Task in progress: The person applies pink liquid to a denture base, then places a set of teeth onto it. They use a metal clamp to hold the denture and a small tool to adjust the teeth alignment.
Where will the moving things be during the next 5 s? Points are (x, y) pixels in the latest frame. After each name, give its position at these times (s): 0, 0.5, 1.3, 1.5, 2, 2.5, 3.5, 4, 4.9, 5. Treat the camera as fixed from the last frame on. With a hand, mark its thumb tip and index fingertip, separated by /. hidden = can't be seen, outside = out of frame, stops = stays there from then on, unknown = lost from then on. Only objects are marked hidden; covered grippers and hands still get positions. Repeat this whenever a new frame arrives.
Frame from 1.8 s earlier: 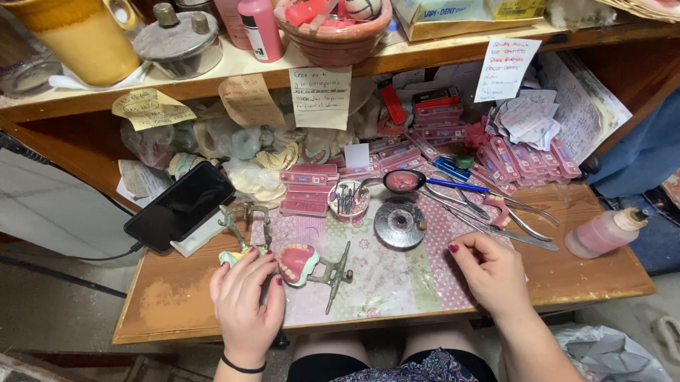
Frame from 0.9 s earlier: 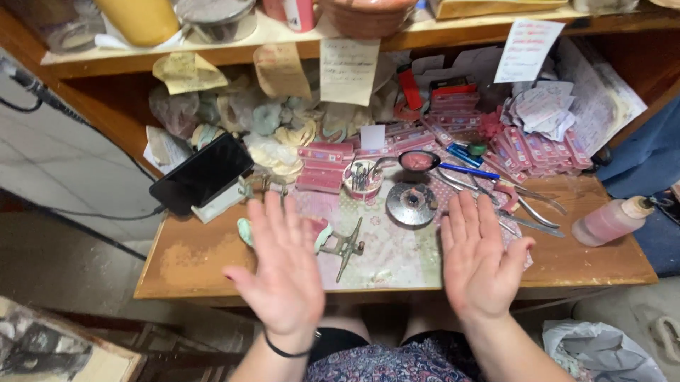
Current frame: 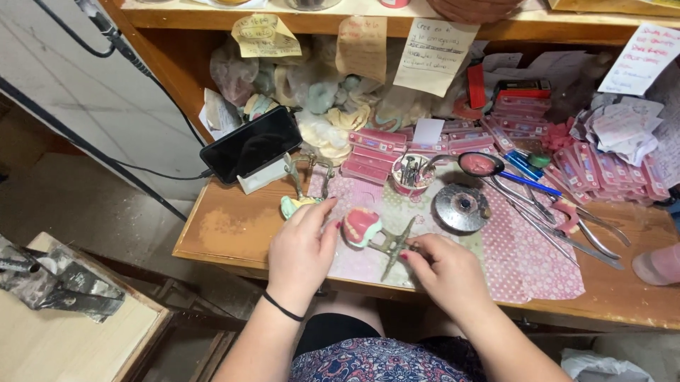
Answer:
pink wax denture with teeth: (359, 225) (392, 238) (430, 253) (430, 257) (418, 252) (378, 237) (420, 184) (427, 164) (445, 190) (447, 193)
metal articulator half with green dental cast: (384, 241) (421, 253) (456, 264) (458, 266) (448, 263) (405, 251) stops
squeeze torch bottle of pink liquid: (661, 264) (661, 264) (661, 264) (661, 264) (661, 264) (661, 264) (661, 264) (673, 265) (478, 245) (478, 247)
left hand: (332, 223)/(334, 201) (382, 290)/(372, 266) (344, 277)/(308, 245) (192, 263)/(131, 271) (168, 249)/(143, 277) (319, 248)/(308, 230) (407, 208)/(401, 202) (413, 169)/(415, 162) (421, 190)/(429, 195) (423, 193)/(432, 196)
right hand: (405, 255)/(412, 248) (450, 259)/(450, 257) (487, 268)/(484, 263) (487, 270)/(486, 264) (477, 267)/(478, 261) (427, 263)/(432, 258) (434, 270)/(442, 242) (647, 258)/outside (455, 251)/(500, 217) (454, 255)/(500, 221)

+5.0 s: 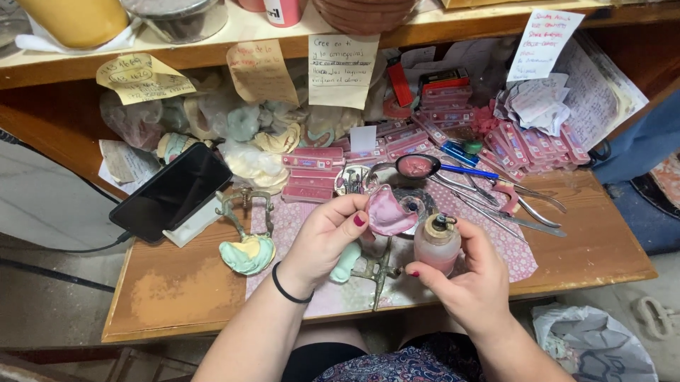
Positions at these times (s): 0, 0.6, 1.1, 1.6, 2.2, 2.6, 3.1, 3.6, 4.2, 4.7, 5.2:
squeeze torch bottle of pink liquid: (437, 245) (426, 245) (431, 246) (428, 243) (434, 238) (444, 237) (428, 236) (414, 246) (424, 239) (423, 237) (433, 237)
left hand: (366, 217)/(378, 215) (375, 224)/(382, 219) (373, 221)/(381, 214) (369, 219)/(379, 207) stops
right hand: (413, 269)/(449, 223) (404, 261)/(435, 224) (412, 260)/(440, 228) (410, 257)/(433, 226) (418, 251)/(441, 223) (424, 248)/(450, 221) (417, 254)/(438, 216) (409, 264)/(420, 227) (415, 256)/(431, 221) (412, 253)/(430, 220) (426, 254)/(441, 222)

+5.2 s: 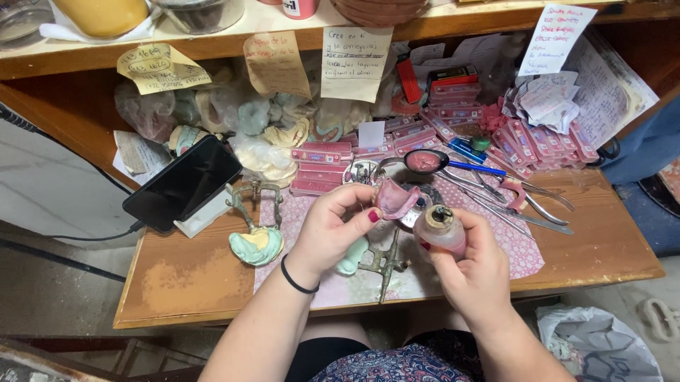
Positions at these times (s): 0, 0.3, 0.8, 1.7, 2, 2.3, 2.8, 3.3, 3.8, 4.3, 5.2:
squeeze torch bottle of pink liquid: (440, 231) (438, 231) (436, 230) (430, 235) (434, 242) (458, 240) (476, 245) (470, 243) (442, 245) (433, 241) (418, 248)
right hand: (432, 247)/(448, 216) (426, 247)/(445, 214) (430, 248)/(444, 215) (433, 254)/(435, 221) (428, 253)/(441, 223) (457, 255)/(455, 209) (455, 252)/(461, 229) (452, 252)/(466, 217) (427, 265)/(442, 219) (417, 255)/(442, 216) (410, 264)/(424, 223)

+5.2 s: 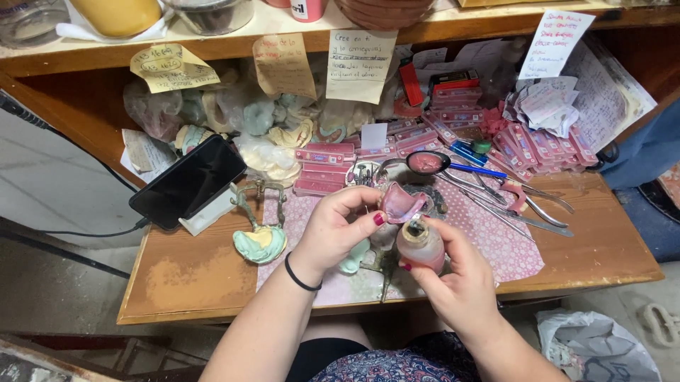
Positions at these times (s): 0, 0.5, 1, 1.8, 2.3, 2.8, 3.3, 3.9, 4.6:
pink wax denture with teeth: (402, 204) (398, 203) (398, 203) (361, 199) (336, 239) (342, 249) (344, 249) (344, 249) (352, 262)
squeeze torch bottle of pink liquid: (420, 246) (442, 237) (439, 241) (638, 225) (618, 227) stops
left hand: (383, 216)/(389, 200) (377, 212)/(385, 198) (377, 212)/(384, 197) (350, 219)/(356, 198) (325, 257)/(334, 241) (322, 257)/(331, 257) (333, 256)/(342, 228) (333, 258)/(339, 226) (343, 264)/(346, 227)
right hand: (412, 264)/(425, 223) (437, 259)/(446, 219) (432, 261)/(440, 222) (606, 223)/(657, 212) (622, 251)/(628, 251) (410, 272)/(406, 251) (403, 266)/(399, 258) (398, 277)/(396, 260) (417, 257)/(407, 250)

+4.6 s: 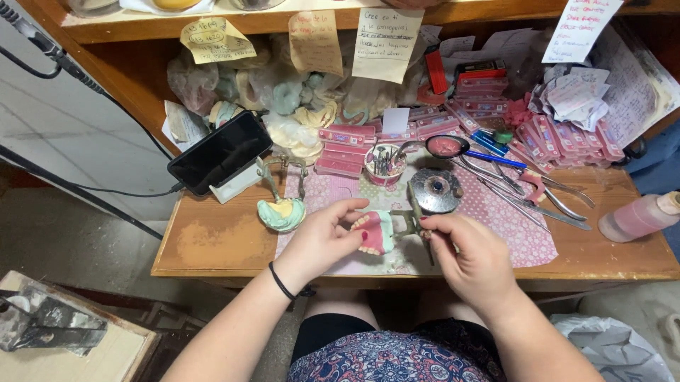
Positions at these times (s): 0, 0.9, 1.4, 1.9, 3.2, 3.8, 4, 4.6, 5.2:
pink wax denture with teeth: (369, 233) (378, 230) (385, 234) stops
metal articulator half with green dental cast: (401, 225) (402, 203) (410, 206) (412, 209) stops
left hand: (360, 236)/(365, 203) (372, 227)/(379, 202) (379, 236)/(384, 206) (388, 233)/(388, 209) (391, 236)/(392, 213) (386, 236)/(390, 213) (388, 236)/(390, 213) (385, 238)/(392, 211) (389, 240)/(387, 216)
right hand: (432, 233)/(422, 225) (412, 236)/(413, 214) (394, 235)/(394, 223) (414, 231)/(402, 228) (416, 237)/(402, 249) (412, 237)/(400, 241) (412, 242)/(401, 244) (411, 247)/(401, 249) (411, 247)/(397, 251)

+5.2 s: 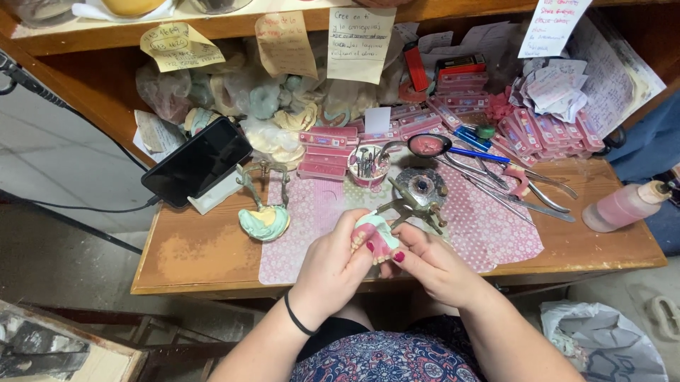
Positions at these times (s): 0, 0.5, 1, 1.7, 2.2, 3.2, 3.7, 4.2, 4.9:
pink wax denture with teeth: (371, 243) (355, 240) (359, 238) (365, 238) (365, 240) (365, 240) (363, 240) (365, 238) (370, 246)
metal articulator half with green dental cast: (397, 215) (386, 224) (391, 218) (394, 220) (395, 220) (394, 221) (393, 220) (394, 219) (403, 228)
left hand: (373, 245)/(371, 220) (355, 243)/(368, 216) (355, 242)/(373, 215) (362, 242)/(373, 224) (361, 245)/(372, 226) (361, 247)/(365, 235) (361, 247)/(365, 234) (358, 244)/(366, 228) (375, 246)/(384, 222)
right hand: (394, 251)/(382, 256) (407, 255)/(399, 256) (388, 270)/(392, 245) (384, 261)/(378, 239) (382, 263)/(374, 246) (384, 264)/(372, 245) (383, 266)/(375, 243) (386, 261)/(382, 232) (420, 256)/(429, 201)

